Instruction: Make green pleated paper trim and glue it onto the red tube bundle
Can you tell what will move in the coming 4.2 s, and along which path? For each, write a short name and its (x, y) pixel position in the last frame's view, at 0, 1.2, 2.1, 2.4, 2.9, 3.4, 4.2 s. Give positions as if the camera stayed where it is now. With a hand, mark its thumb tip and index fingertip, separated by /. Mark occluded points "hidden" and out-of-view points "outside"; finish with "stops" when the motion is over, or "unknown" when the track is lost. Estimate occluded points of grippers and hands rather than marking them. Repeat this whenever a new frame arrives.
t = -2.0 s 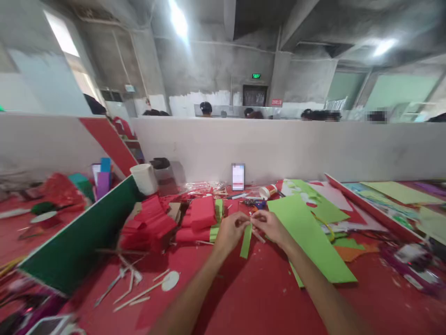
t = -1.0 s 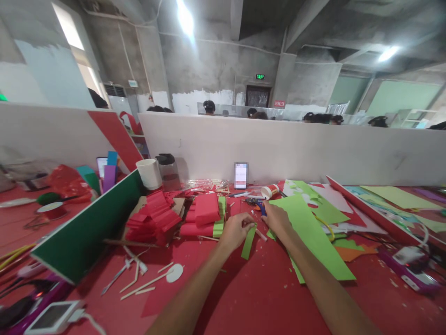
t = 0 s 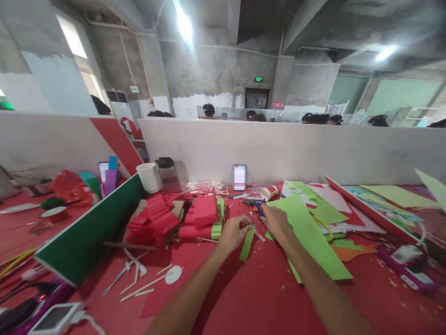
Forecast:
narrow green paper strip: (247, 243) (254, 237) stops
right hand: (263, 218)/(263, 211) (254, 221)/(253, 219) (252, 223)/(252, 222) (253, 222)/(253, 225) (254, 221)/(254, 221) (253, 222)/(250, 217) (252, 220)/(251, 222)

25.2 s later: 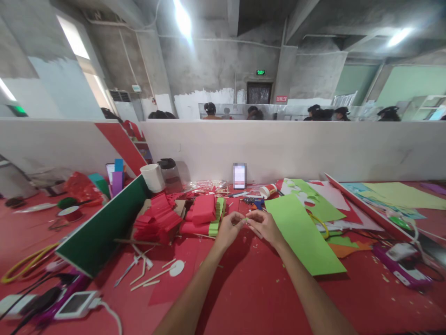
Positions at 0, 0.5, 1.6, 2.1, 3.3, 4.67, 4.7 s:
narrow green paper strip: (246, 221) (244, 220) (246, 221) (246, 220) (247, 219) (247, 207) (248, 208)
left hand: (246, 221)/(246, 221) (245, 222)/(244, 223) (245, 220)/(246, 221) (247, 221)/(249, 222) (246, 221)/(249, 218) (222, 207)/(222, 201) (222, 207)/(221, 202)
right hand: (247, 221)/(246, 218) (246, 223)/(244, 222) (248, 220)/(246, 218) (248, 220)/(246, 220) (247, 221)/(246, 219) (278, 211)/(278, 211) (279, 211)/(279, 211)

